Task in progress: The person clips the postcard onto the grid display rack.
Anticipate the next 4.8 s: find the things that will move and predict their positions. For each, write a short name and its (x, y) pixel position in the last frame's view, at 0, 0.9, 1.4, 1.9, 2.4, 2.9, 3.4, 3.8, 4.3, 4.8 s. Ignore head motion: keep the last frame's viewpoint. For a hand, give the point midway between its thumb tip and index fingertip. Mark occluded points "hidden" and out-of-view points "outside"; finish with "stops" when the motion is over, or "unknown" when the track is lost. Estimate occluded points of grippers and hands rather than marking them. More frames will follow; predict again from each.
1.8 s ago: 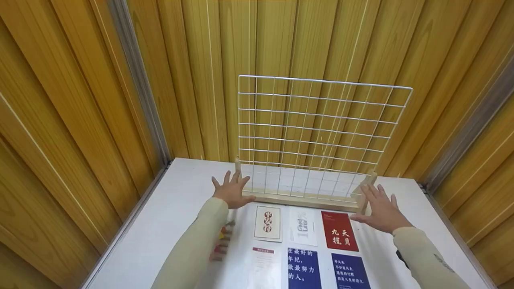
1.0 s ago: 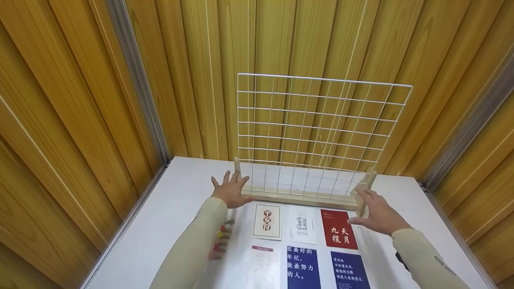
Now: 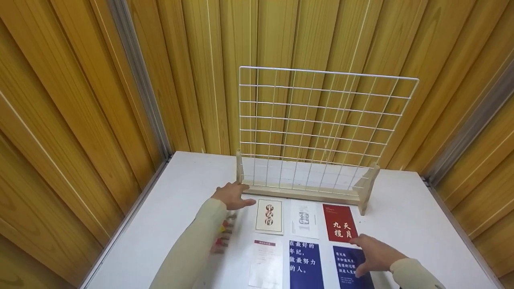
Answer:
navy postcard with small white text: (350, 267) (350, 267) (350, 267) (350, 267) (350, 267) (352, 265) (351, 263) (351, 259) (349, 255) (347, 252)
left hand: (257, 196) (251, 205) (249, 207) (248, 208) (242, 208) (240, 210) (233, 215) (233, 218) (233, 217) (233, 214)
right hand: (356, 261) (354, 267) (354, 268) (354, 266) (357, 263) (360, 261) (360, 257) (360, 250) (359, 242) (359, 238)

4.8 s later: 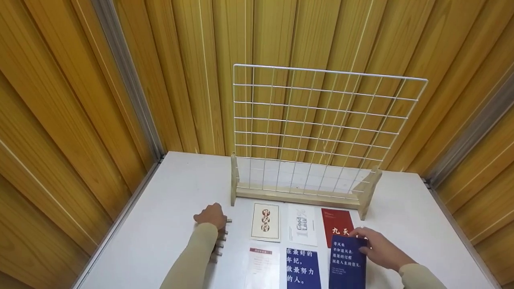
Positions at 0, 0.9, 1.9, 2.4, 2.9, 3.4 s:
navy postcard with small white text: (348, 262) (350, 233) (353, 204) (354, 197) (356, 189) (360, 181)
right hand: (360, 247) (365, 222) (367, 196) (368, 188) (370, 179) (375, 172)

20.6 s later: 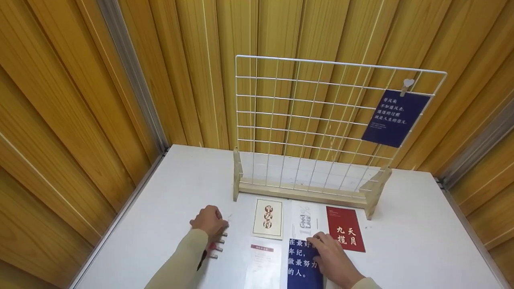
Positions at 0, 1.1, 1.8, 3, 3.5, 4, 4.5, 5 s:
navy postcard with large white text: (304, 264) (302, 265) (302, 260) (307, 227) (313, 219) (321, 201) (328, 181) (331, 175)
right hand: (313, 250) (314, 249) (313, 247) (322, 222) (328, 207) (332, 189) (341, 168) (344, 160)

